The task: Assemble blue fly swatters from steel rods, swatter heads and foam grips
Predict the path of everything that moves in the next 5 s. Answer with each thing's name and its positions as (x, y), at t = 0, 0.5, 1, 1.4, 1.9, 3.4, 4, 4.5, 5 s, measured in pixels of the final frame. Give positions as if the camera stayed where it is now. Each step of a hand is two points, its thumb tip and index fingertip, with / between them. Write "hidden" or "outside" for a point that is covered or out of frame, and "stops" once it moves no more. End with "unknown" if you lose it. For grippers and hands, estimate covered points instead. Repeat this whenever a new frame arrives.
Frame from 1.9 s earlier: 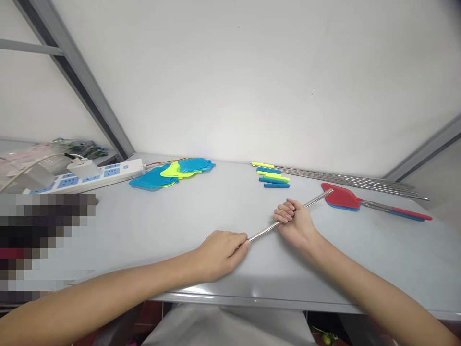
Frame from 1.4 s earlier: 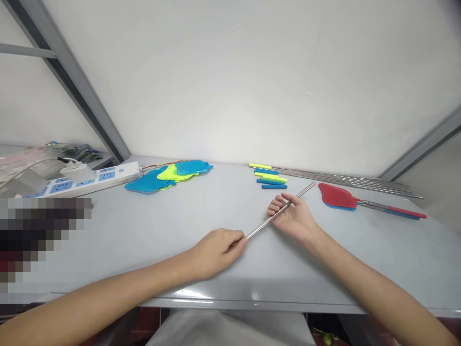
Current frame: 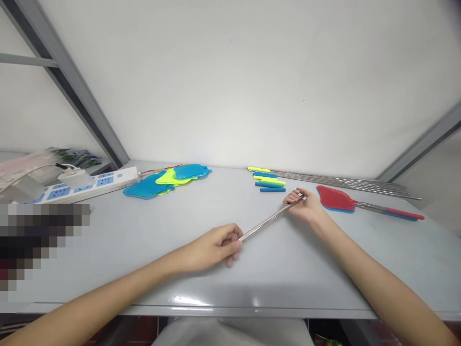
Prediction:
steel rod: (269, 220) (266, 228) (265, 230) (261, 233) (253, 238) (235, 250) (231, 258) (229, 261) (232, 258)
left hand: (243, 243)/(244, 247) (246, 249)/(244, 260) (243, 243)/(234, 260) (242, 244)/(230, 260) (241, 245)/(230, 261) (244, 242)/(238, 258) (243, 249)/(235, 262) (243, 242)/(237, 265) (246, 240)/(239, 260)
right hand: (295, 190)/(301, 196) (294, 189)/(301, 194) (299, 190)/(308, 199) (298, 191)/(305, 203) (294, 196)/(301, 208) (282, 199)/(290, 212) (279, 207)/(287, 223) (276, 210)/(285, 226) (274, 208)/(282, 222)

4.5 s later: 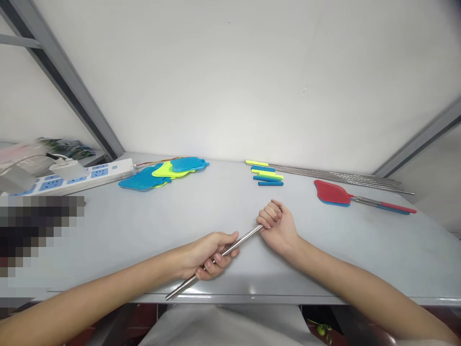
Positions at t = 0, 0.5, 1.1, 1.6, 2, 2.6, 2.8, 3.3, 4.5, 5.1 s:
steel rod: (226, 252) (229, 249) (228, 244) (224, 218) (227, 211) (228, 224) (230, 221) (234, 220) (243, 232) (246, 233)
left hand: (239, 234)/(234, 255) (243, 231)/(236, 250) (242, 228)/(240, 245) (230, 219)/(225, 227) (228, 215)/(224, 214) (213, 189)/(217, 188) (213, 189)/(210, 198) (220, 202)/(205, 212) (227, 213)/(211, 228) (228, 209)/(213, 226)
right hand: (273, 202)/(282, 218) (271, 200)/(279, 214) (272, 188)/(271, 197) (268, 187)/(261, 204) (257, 218)/(250, 230) (252, 230)/(246, 239) (252, 227)/(247, 237) (252, 227)/(249, 236) (249, 236)/(248, 243) (248, 235)/(247, 242)

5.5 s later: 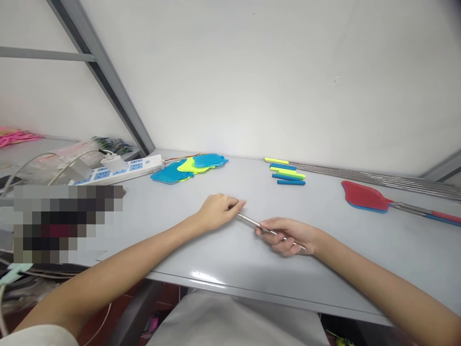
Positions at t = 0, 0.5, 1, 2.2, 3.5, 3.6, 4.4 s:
steel rod: (263, 228) (262, 224) (254, 209) (260, 220) (263, 226) (265, 227) (266, 229)
left hand: (245, 202)/(230, 216) (242, 200)/(230, 210) (224, 177)/(216, 187) (230, 196)/(217, 201) (242, 210)/(230, 218) (243, 213)/(230, 221) (246, 216)/(234, 225)
right hand: (265, 226)/(261, 234) (266, 222)/(261, 230) (267, 218)/(262, 225) (268, 224)/(265, 232) (268, 228)/(265, 238) stops

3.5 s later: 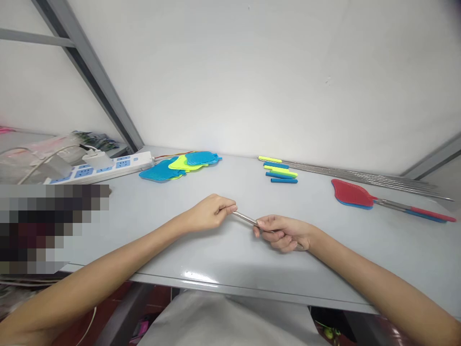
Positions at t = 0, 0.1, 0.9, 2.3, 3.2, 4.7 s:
steel rod: (256, 224) (258, 225) (259, 227) (255, 223) (250, 203) (252, 199)
left hand: (236, 209)/(223, 217) (236, 212)/(223, 220) (240, 215)/(228, 224) (238, 204)/(231, 218) (234, 204)/(225, 213) (238, 201)/(237, 206)
right hand: (262, 226)/(258, 236) (261, 227)/(258, 237) (261, 228)/(259, 239) (260, 228)/(248, 234) (274, 202)/(267, 205) (276, 192)/(267, 195)

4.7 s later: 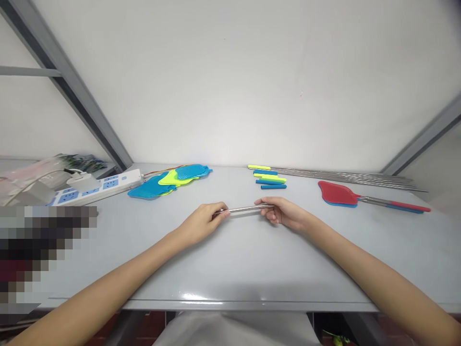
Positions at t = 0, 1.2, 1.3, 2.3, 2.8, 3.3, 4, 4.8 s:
steel rod: (243, 209) (243, 198) (245, 198) (244, 203) (244, 200) (260, 189) (306, 175) (313, 178)
left hand: (229, 212)/(229, 218) (226, 205)/(225, 207) (227, 207)/(226, 209) (222, 207)/(214, 218) (223, 204)/(215, 217) (228, 211)/(227, 223) (232, 217)/(222, 229) (213, 195)/(214, 196)
right hand: (265, 200)/(257, 203) (272, 189)/(267, 190) (273, 188)/(269, 189) (271, 191)/(275, 198) (272, 190)/(271, 195) (285, 177)/(282, 184) (328, 173)/(329, 172) (330, 175)/(334, 177)

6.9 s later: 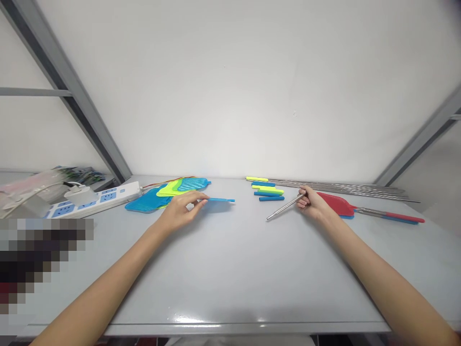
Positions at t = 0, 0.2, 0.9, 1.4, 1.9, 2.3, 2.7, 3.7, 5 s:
steel rod: (287, 207) (284, 209) (262, 205) (259, 205) (258, 206) (258, 205) (257, 203) (255, 205) (261, 204)
blue swatter head: (215, 200) (218, 209) (219, 213) (217, 212) (217, 213) (217, 213) (217, 212) (218, 212) (221, 215)
left hand: (205, 203)/(209, 201) (209, 210)/(210, 211) (220, 229)/(221, 201) (220, 225)/(220, 202) (221, 229)/(221, 202) (221, 224)/(223, 204) (220, 222)/(225, 204) (220, 221)/(227, 207) (224, 224)/(231, 209)
right hand: (299, 186)/(305, 193) (295, 184)/(304, 195) (282, 193)/(281, 199) (279, 200)/(273, 201) (280, 198)/(273, 200) (280, 198)/(273, 200) (280, 197)/(273, 198) (276, 202)/(272, 203) (281, 198)/(276, 200)

